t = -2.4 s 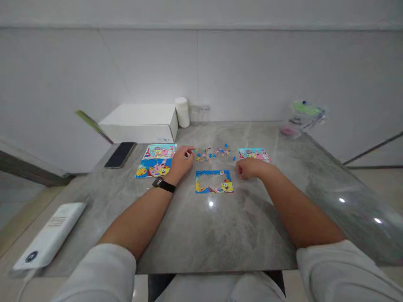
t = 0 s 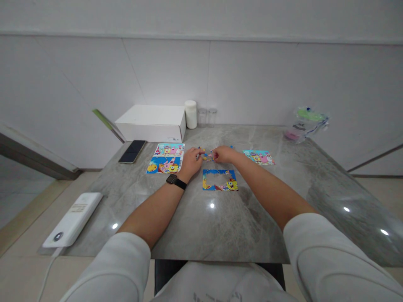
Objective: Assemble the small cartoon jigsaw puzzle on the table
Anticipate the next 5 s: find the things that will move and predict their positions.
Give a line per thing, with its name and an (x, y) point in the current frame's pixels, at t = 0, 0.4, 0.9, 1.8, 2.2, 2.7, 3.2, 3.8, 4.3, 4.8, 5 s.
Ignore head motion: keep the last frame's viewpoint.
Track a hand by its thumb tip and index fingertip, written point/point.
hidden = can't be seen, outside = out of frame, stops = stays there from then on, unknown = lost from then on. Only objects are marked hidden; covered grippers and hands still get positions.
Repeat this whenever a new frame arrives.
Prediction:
small blue and pink jigsaw piece: (214, 159) (215, 161) (218, 163) (212, 167) (209, 172) (208, 174) (212, 181) stops
left hand: (200, 157)/(205, 154) (200, 157)/(205, 154) (200, 157)/(206, 154) (206, 169)/(205, 172) (207, 172)/(205, 176) (208, 175)/(206, 178) (209, 187)/(207, 181) (209, 188)/(206, 184) (209, 188)/(206, 184) (210, 185)/(207, 182) (205, 177)/(205, 177)
right hand: (216, 161)/(215, 160) (217, 161)/(215, 160) (221, 165)/(219, 164) (212, 169)/(213, 165) (210, 174)/(211, 171) (210, 175)/(210, 174) (214, 182)/(212, 181) (213, 183)/(211, 183) (212, 184)/(211, 183) (231, 152)/(228, 153) (235, 152)/(232, 154)

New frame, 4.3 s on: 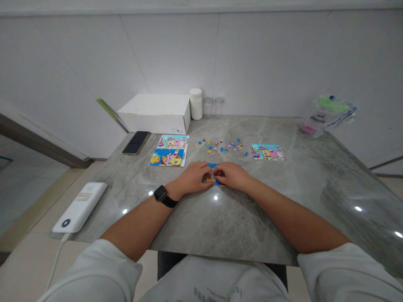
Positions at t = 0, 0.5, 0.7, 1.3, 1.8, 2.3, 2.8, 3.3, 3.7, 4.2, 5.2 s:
small yellow and blue jigsaw piece: (212, 152) (212, 152) (212, 152) (212, 152) (209, 151) (209, 151) (204, 154) (210, 159) (215, 162) (216, 162) (211, 173)
left hand: (213, 183)/(210, 179) (213, 179)/(211, 176) (209, 172)/(209, 171) (208, 153)/(209, 150) (206, 154)/(207, 154) (204, 157)/(206, 156) (202, 159)/(202, 159) (208, 160)/(209, 158) (214, 165)/(214, 158) (211, 159)/(213, 161) (205, 168)/(208, 166)
right hand: (216, 178)/(215, 177) (238, 145)/(234, 146) (242, 145)/(239, 148) (240, 147)/(237, 150) (238, 147)/(235, 151) (238, 148)/(235, 151) (239, 148)/(236, 151) (237, 148)/(235, 152) (219, 163)/(214, 159) (218, 161)/(217, 158) (215, 176)/(212, 175)

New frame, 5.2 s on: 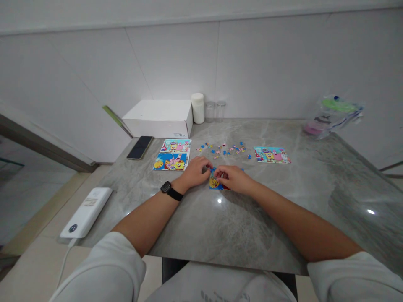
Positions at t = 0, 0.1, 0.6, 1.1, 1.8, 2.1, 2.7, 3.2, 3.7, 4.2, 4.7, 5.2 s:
left hand: (209, 171)/(211, 170) (211, 173)/(212, 171) (212, 173)/(212, 172) (215, 177)/(212, 174) (216, 181)/(212, 176) (215, 179)/(212, 177) (210, 168)/(209, 170) (207, 163)/(208, 161) stops
right hand: (218, 180)/(215, 179) (218, 181)/(215, 180) (218, 180)/(215, 179) (221, 178)/(219, 177) (218, 181)/(217, 181) (218, 177)/(218, 177) (243, 150)/(242, 147) (248, 146)/(246, 144) (248, 146)/(245, 145) (251, 145)/(246, 145) (247, 145)/(245, 144) (234, 143)/(234, 142)

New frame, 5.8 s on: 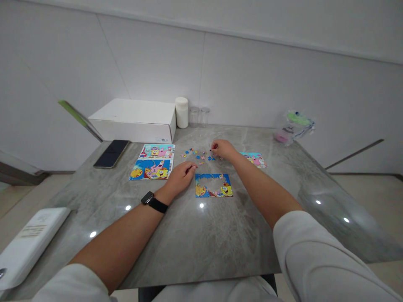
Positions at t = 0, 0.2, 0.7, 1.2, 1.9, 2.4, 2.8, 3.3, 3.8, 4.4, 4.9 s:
small pink and white jigsaw piece: (213, 151) (220, 153) (224, 175) (220, 179) stops
left hand: (195, 168)/(198, 170) (197, 170)/(200, 171) (207, 183)/(209, 179) (206, 183)/(209, 180) (219, 187)/(222, 181) (222, 191)/(223, 183) (220, 190)/(222, 182) (220, 189)/(223, 182) (220, 190)/(222, 181) (220, 189)/(223, 182) (218, 183)/(221, 176)
right hand: (214, 151)/(213, 151) (223, 155)/(221, 154) (227, 176)/(225, 176) (223, 181)/(221, 181) (223, 180)/(220, 174) (223, 180)/(220, 173) (224, 179)/(222, 176) (225, 181)/(222, 181) stops

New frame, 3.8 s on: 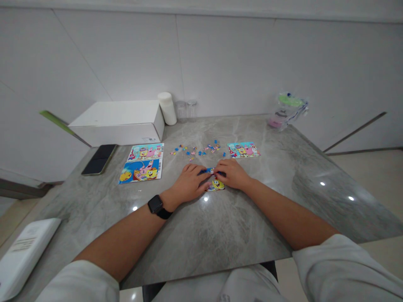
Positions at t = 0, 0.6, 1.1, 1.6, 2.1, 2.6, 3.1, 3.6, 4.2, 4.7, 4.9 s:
left hand: (210, 184)/(213, 175) (210, 183)/(213, 175) (207, 177)/(210, 170) (178, 161)/(184, 154) (181, 162)/(188, 157) (183, 162)/(190, 159) (185, 164)/(190, 159) (186, 164)/(190, 161) (184, 163)/(188, 159) (173, 160)/(166, 140) (176, 161)/(170, 142)
right hand: (216, 174)/(214, 174) (216, 174)/(213, 174) (217, 172)/(214, 173) (219, 166)/(216, 168) (233, 127)/(233, 125) (222, 148)/(218, 147) (222, 152)/(219, 151) (219, 148)/(214, 147) (218, 147)/(214, 147) stops

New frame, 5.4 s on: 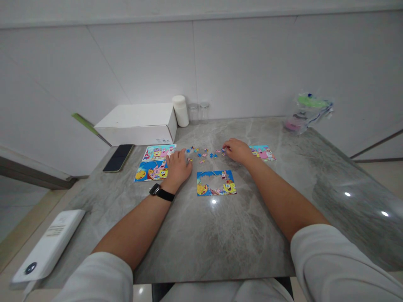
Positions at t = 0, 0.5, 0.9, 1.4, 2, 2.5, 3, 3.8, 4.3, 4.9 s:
small pink multicolored jigsaw piece: (204, 157) (204, 157) (203, 157) (204, 161) (228, 168) (224, 177) stops
left hand: (189, 161)/(187, 151) (191, 163)/(190, 162) (198, 162)/(199, 162) (202, 161)/(202, 158) (221, 188)/(222, 185) (223, 197)/(225, 195) (224, 201)/(228, 196) (225, 201)/(229, 197) (224, 201)/(229, 197) (224, 199)/(227, 193)
right hand: (227, 149)/(224, 149) (221, 151)/(218, 151) (207, 159)/(202, 155) (205, 165)/(205, 163) (227, 170)/(227, 168) (226, 179)/(224, 178) stops

